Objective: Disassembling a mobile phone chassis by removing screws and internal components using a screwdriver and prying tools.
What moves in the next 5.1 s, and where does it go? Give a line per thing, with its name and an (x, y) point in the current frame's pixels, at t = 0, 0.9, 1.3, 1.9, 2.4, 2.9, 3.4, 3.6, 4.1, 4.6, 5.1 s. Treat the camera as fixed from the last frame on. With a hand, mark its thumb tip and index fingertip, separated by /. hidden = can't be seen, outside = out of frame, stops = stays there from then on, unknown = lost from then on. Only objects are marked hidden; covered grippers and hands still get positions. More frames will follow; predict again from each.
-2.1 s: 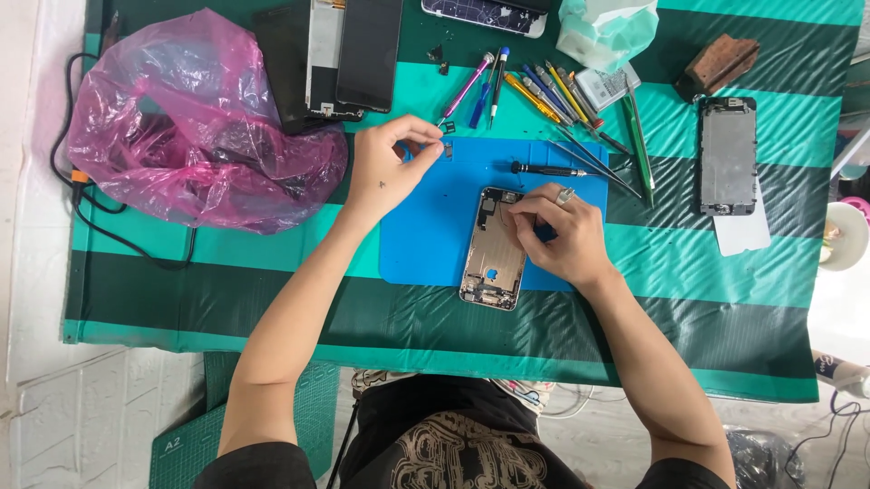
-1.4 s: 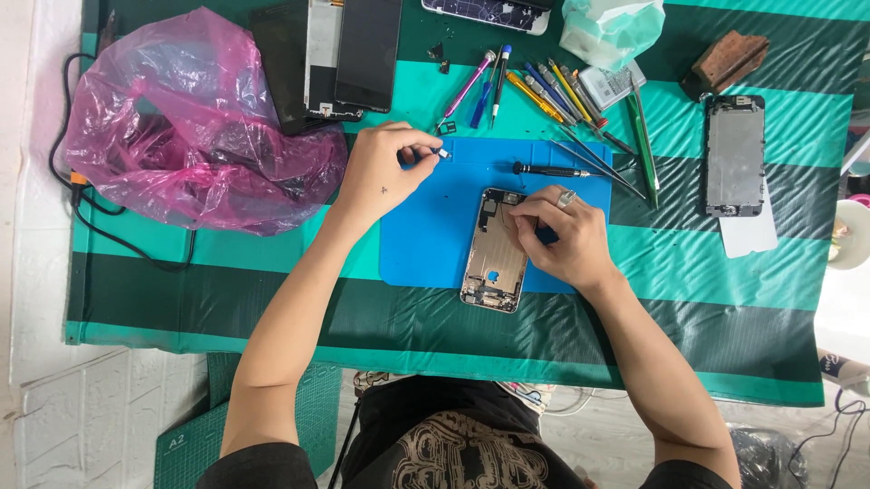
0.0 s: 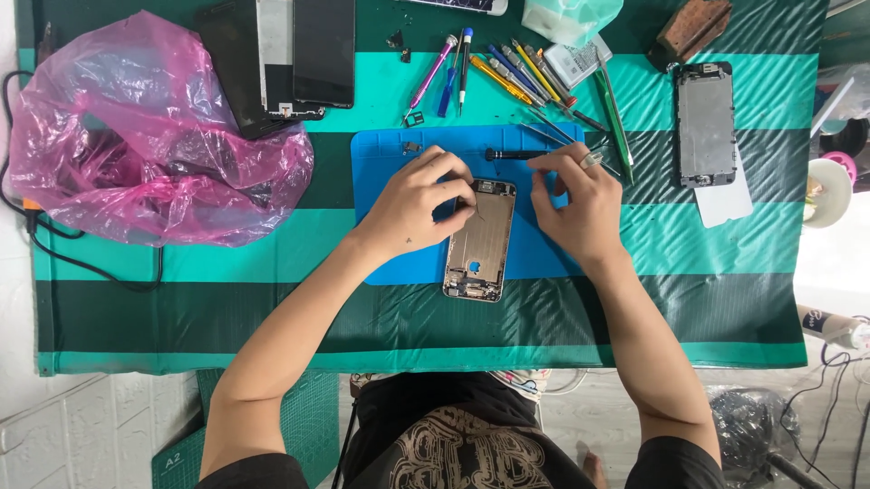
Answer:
black precision screwdriver: (522, 155) (572, 149) (568, 150) (557, 152) (539, 165) (532, 174) (534, 173) (535, 172) (530, 176) (531, 173) (523, 175)
left hand: (469, 203)/(463, 207) (470, 221)/(484, 197) (481, 220)/(484, 201) (483, 216)/(485, 215) stops
right hand: (542, 174)/(532, 167) (575, 154)/(590, 135) (567, 155)/(605, 119) (558, 155)/(588, 125) (534, 170)/(563, 140) (521, 182)/(544, 159) (524, 180)/(549, 154) (527, 181)/(554, 157) (518, 182)/(543, 159) (520, 180)/(549, 156) (505, 178)/(539, 155)

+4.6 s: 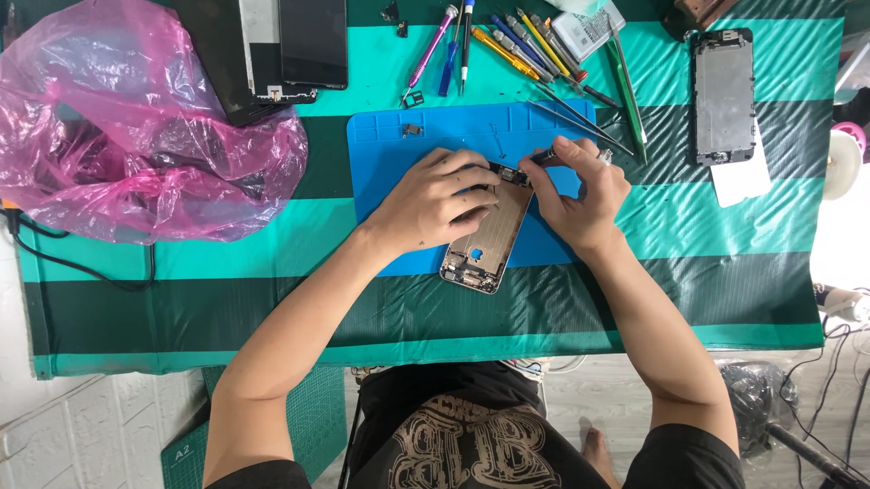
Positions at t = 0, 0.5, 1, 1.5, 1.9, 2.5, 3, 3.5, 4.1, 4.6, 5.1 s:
black precision screwdriver: (542, 158) (536, 161) (535, 155) (536, 155) (539, 155) (538, 154) (549, 154) (544, 153) (552, 152) (580, 135) (566, 146)
left hand: (488, 204)/(489, 204) (488, 204)/(489, 203) (488, 204)/(489, 202) (488, 200)/(490, 200) (489, 200)/(492, 200) (489, 200)/(491, 202) (488, 200)/(491, 202) (488, 200)/(490, 202) (488, 200)/(489, 202) (494, 194)/(497, 186) (506, 196)/(507, 196)
right hand: (530, 165)/(561, 139) (515, 164)/(553, 138) (525, 160)/(542, 139) (515, 169)/(551, 137) (524, 160)/(553, 135) (521, 162)/(550, 132) (542, 162)/(569, 134) (533, 161)/(557, 133) (541, 159)/(573, 128) (577, 146)/(630, 92) (561, 156)/(612, 106)

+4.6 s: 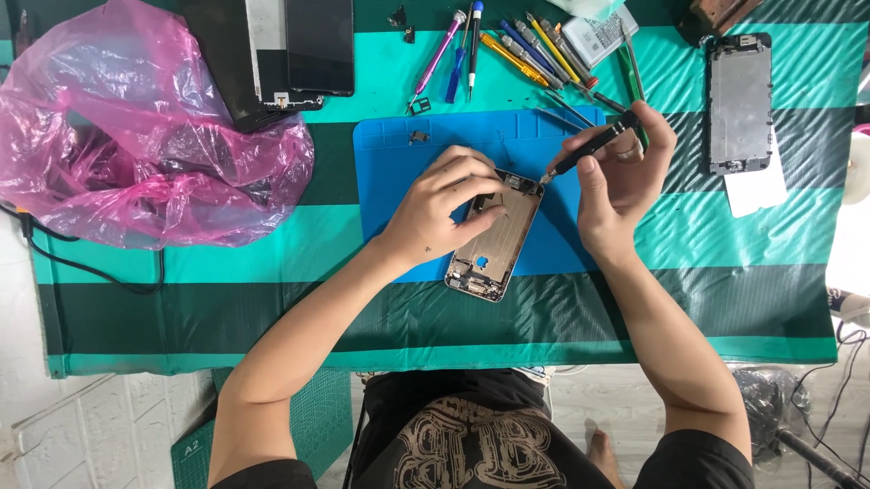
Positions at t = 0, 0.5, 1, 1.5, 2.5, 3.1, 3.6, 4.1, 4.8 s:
black precision screwdriver: (589, 147) (574, 157) (591, 150) (585, 149) (585, 149) (580, 148) (553, 161) (540, 165) (530, 165)
left hand: (500, 204)/(503, 196) (512, 207)/(513, 208) (443, 142)/(441, 143) (415, 121)/(413, 119) (393, 119)/(416, 130) (400, 117)/(422, 128) (492, 200)/(498, 189) (491, 208)/(499, 186) (489, 209)/(499, 186)
right hand: (586, 157)/(642, 103) (570, 167)/(622, 116) (585, 157)/(642, 113) (581, 156)/(625, 112) (581, 155)/(624, 111) (574, 156)/(616, 117) (540, 167)/(581, 133) (532, 172)/(560, 145) (519, 171)/(544, 142)

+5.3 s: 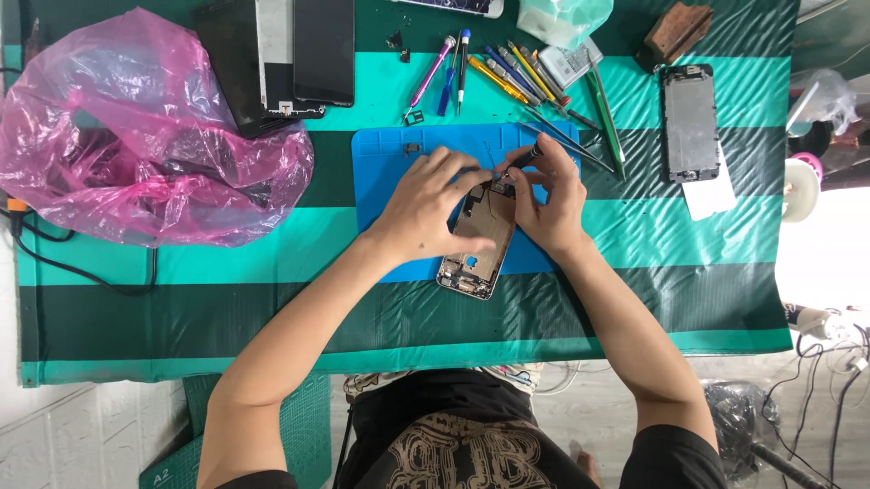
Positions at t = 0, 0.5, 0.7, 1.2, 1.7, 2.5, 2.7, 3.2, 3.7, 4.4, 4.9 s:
gold phone chassis: (478, 236) (480, 232) (470, 217) (453, 190) stops
black precision screwdriver: (522, 159) (526, 159) (530, 157) (536, 158) (537, 156) (533, 167) (528, 171) (524, 171) (537, 168) (526, 170) (524, 171)
left hand: (492, 242)/(489, 180) (493, 254)/(494, 179) (468, 241)/(498, 172) (452, 228)/(494, 182) stops
right hand: (519, 169)/(548, 132) (519, 171)/(553, 133) (524, 166)/(559, 129) (525, 169)/(560, 131) (526, 166)/(567, 128) (506, 172)/(546, 145) (505, 172)/(532, 149) (510, 174)/(529, 152) (521, 171)/(543, 153) (511, 177)/(532, 147) (510, 175)/(537, 145)

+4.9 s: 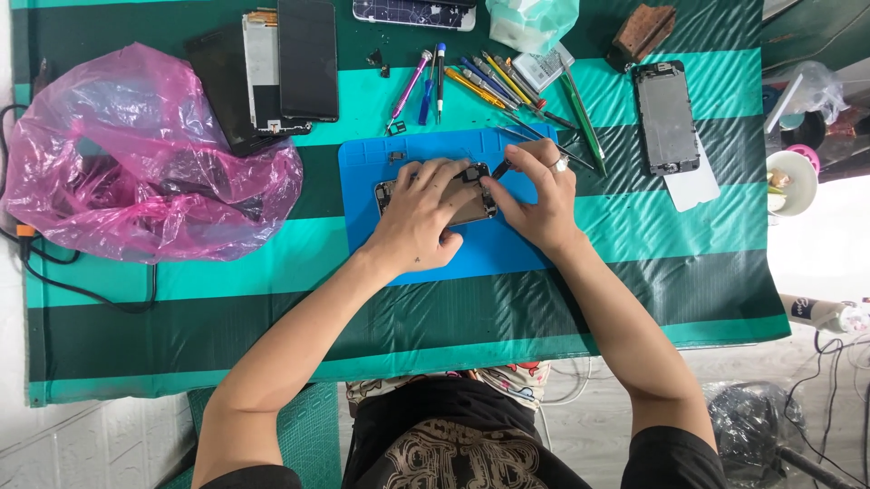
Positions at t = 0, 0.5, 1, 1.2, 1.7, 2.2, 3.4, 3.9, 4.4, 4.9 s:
black precision screwdriver: (500, 170) (509, 163) (507, 168) (505, 168) (504, 166) (505, 167) (514, 165) (523, 162) (530, 165) (532, 164)
left hand: (440, 234)/(473, 195) (441, 233)/(474, 194) (443, 234)/(471, 199) (443, 237)/(472, 199) (443, 237)/(471, 201) (441, 238)/(472, 207) (465, 230)/(471, 204) (469, 231)/(472, 200) (479, 213)/(472, 205) (409, 144)/(402, 141)
right hand: (489, 175)/(509, 143) (499, 170)/(515, 141) (502, 171)/(510, 147) (490, 174)/(508, 148) (499, 173)/(510, 143) (494, 176)/(514, 144) (505, 171)/(531, 138) (518, 169)/(553, 135) (521, 169)/(561, 133) (526, 166)/(561, 137)

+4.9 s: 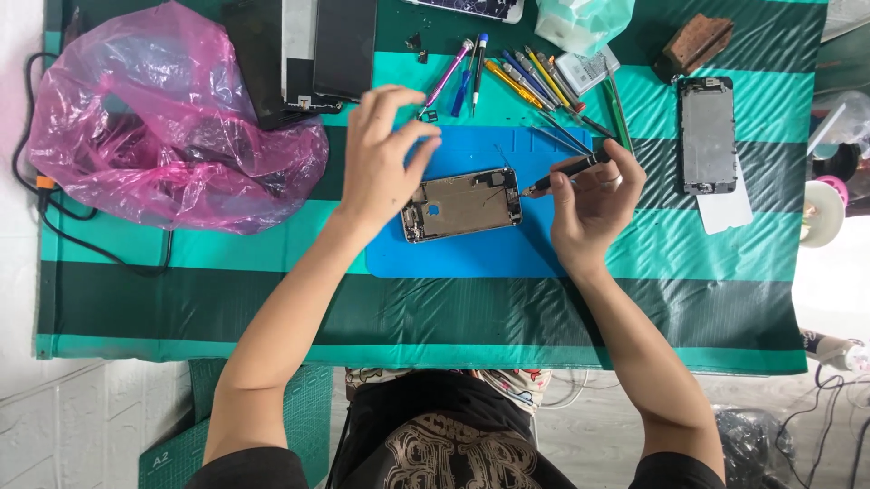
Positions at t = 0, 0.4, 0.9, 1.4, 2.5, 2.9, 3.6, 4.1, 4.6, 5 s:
gold phone chassis: (459, 205) (459, 205) (459, 205) (459, 204) (469, 233) (472, 236) (471, 236) (471, 236) (473, 237) (477, 256)
black precision screwdriver: (567, 171) (565, 171) (565, 170) (556, 171) (554, 177) (548, 179) (544, 185) (552, 169) stops
left hand: (441, 136)/(434, 132) (431, 132)/(432, 129) (431, 131)/(433, 127) (495, 210)/(488, 202) (495, 220)/(480, 173) (482, 213)/(481, 174) (479, 213)/(481, 186) (483, 206)/(481, 186) (474, 198)/(480, 181) (485, 209)/(488, 202)
right hand: (561, 173)/(602, 146) (560, 170)/(601, 144) (560, 171)/(601, 144) (553, 176)/(588, 146) (535, 175)/(575, 156) (533, 173)/(560, 168) (524, 179)/(548, 175) (543, 162)/(561, 163) (550, 157)/(564, 157) (553, 162)/(579, 128)

